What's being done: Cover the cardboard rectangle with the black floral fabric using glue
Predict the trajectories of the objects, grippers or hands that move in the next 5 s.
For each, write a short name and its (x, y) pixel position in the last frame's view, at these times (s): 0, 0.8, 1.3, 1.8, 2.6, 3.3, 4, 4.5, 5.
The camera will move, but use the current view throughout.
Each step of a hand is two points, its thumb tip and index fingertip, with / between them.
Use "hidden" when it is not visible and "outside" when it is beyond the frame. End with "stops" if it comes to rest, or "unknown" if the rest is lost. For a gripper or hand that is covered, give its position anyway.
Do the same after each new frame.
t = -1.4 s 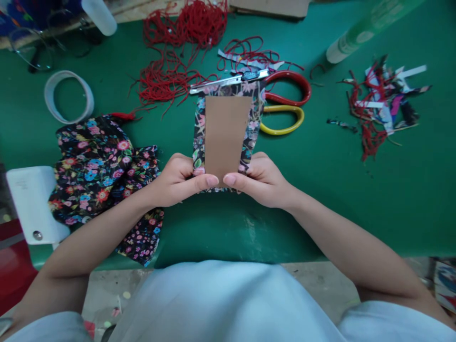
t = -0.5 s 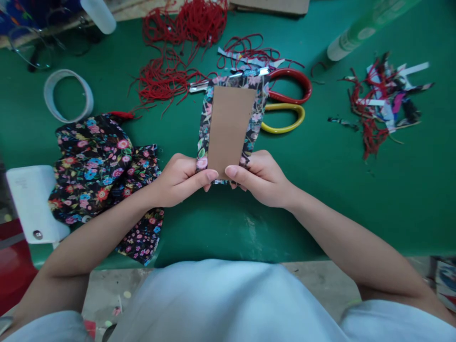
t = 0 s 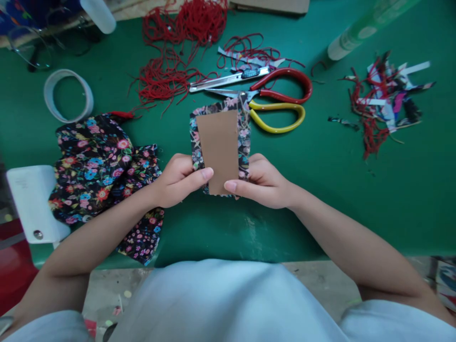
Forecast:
cardboard rectangle backed with black floral fabric: (220, 152) (228, 166) (228, 172) (224, 178) (224, 193) (219, 194) (227, 166) (242, 145) (241, 132)
left hand: (216, 170)/(193, 189) (220, 184)/(203, 195) (221, 179)/(202, 193) (218, 174)/(194, 191) (220, 185)/(203, 193) (220, 179)/(200, 191) (220, 175)/(193, 187) (220, 177)/(197, 191) (220, 169)/(198, 186)
right hand: (222, 186)/(237, 197) (223, 190)/(234, 201) (224, 180)/(226, 191) unknown

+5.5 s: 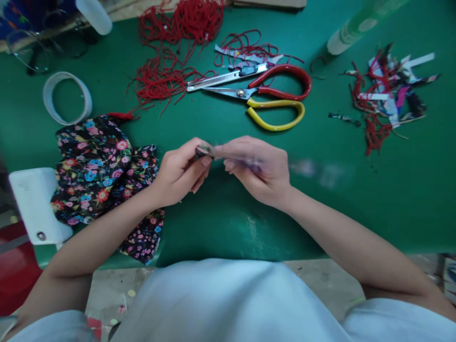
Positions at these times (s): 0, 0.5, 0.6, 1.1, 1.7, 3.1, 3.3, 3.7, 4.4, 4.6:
cardboard rectangle backed with black floral fabric: (253, 160) (223, 169) (222, 169) (221, 170) (221, 172) (216, 183) (217, 185) (217, 185) (223, 182) (240, 159)
left hand: (213, 156)/(208, 167) (225, 174)/(214, 168) (223, 172)/(210, 171) (221, 171)/(210, 172) (220, 168)/(215, 166) (222, 161)/(210, 167) (221, 162)/(208, 170) (218, 157)/(211, 167) (219, 165)/(209, 175) (203, 147)/(207, 159)
right hand: (229, 161)/(215, 160) (251, 145)/(224, 129) (242, 149)/(225, 136) (230, 148)/(239, 167) (231, 152)/(236, 161) (215, 171)/(226, 168) (216, 169)/(226, 168) (223, 156)/(226, 167) (224, 168)/(229, 171) (254, 157)/(248, 153)

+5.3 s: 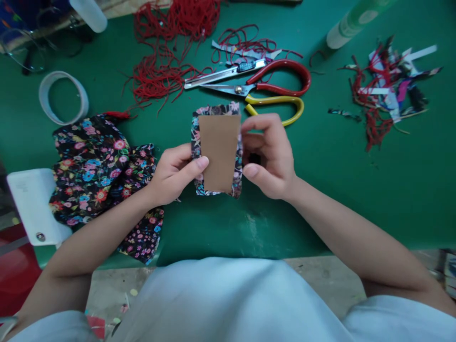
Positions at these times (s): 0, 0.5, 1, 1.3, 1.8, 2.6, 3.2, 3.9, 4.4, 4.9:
cardboard rectangle backed with black floral fabric: (218, 152) (226, 166) (221, 187) (221, 188) (224, 173) (215, 152) (214, 139) (207, 124) (215, 119) (221, 135)
left hand: (208, 158)/(203, 173) (216, 170)/(207, 182) (219, 173)/(191, 183) (221, 173)/(192, 183) (218, 171)/(199, 187) (208, 154)/(195, 174) (215, 167)/(197, 181) (211, 157)/(190, 178) (217, 167)/(186, 183) (222, 178)/(190, 189)
right hand: (238, 172)/(230, 139) (223, 174)/(239, 178) (223, 175)/(239, 178) (223, 172)/(245, 179) (233, 151)/(246, 166) (221, 168)/(240, 177) (227, 156)/(245, 173) (226, 160)/(237, 173) (225, 163)/(244, 176) (226, 166)/(245, 177)

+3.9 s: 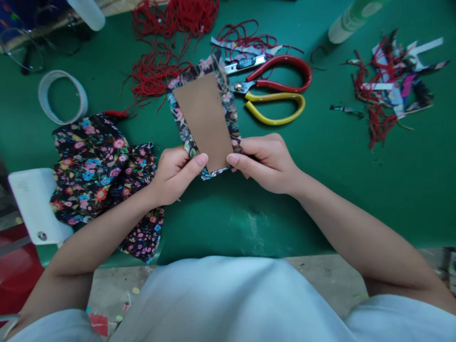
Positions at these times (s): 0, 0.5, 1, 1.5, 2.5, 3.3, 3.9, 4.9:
cardboard rectangle backed with black floral fabric: (206, 122) (214, 117) (220, 133) (219, 161) (232, 137) (231, 135) (229, 136) (224, 165)
left hand: (210, 155)/(189, 176) (217, 166)/(186, 181) (221, 177)/(190, 188) (216, 170)/(205, 187) (217, 171)/(195, 183) (218, 171)/(199, 182) (218, 174)/(193, 184) (216, 169)/(204, 186)
right hand: (225, 158)/(237, 172) (224, 161)/(244, 174) (226, 164)/(245, 176) (224, 176)/(237, 178) (229, 156)/(242, 171) (231, 154)/(247, 171) (230, 154)/(247, 171) (230, 158)/(253, 174)

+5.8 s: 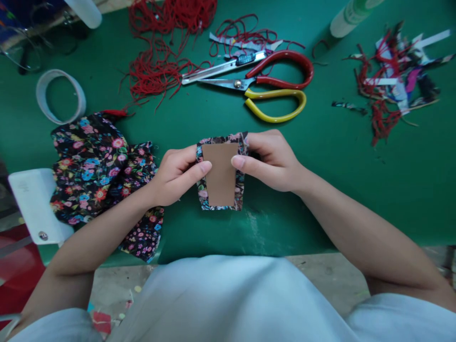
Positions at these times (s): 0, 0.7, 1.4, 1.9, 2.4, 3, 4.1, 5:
cardboard rectangle backed with black floral fabric: (221, 173) (217, 165) (220, 152) (224, 152) (225, 149) (235, 162) (236, 165) (231, 164)
left hand: (212, 163)/(219, 166) (205, 147)/(202, 145) (207, 158)/(213, 139) (215, 167)/(217, 154) (219, 178)/(232, 167) (208, 162)/(212, 136) (211, 161)/(220, 150) (220, 169)/(218, 154)
right hand: (228, 161)/(238, 168) (219, 170)/(234, 172) (233, 134)/(227, 135) (287, 96)/(299, 63) unknown

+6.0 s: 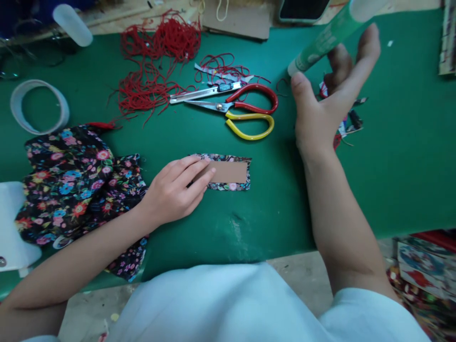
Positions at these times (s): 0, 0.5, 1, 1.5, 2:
green and white glue stick: (331, 36) (309, 71) (287, 108) (260, 154) (258, 157)
left hand: (203, 184)/(215, 170) (202, 190)/(212, 176) (208, 196)/(227, 184) stops

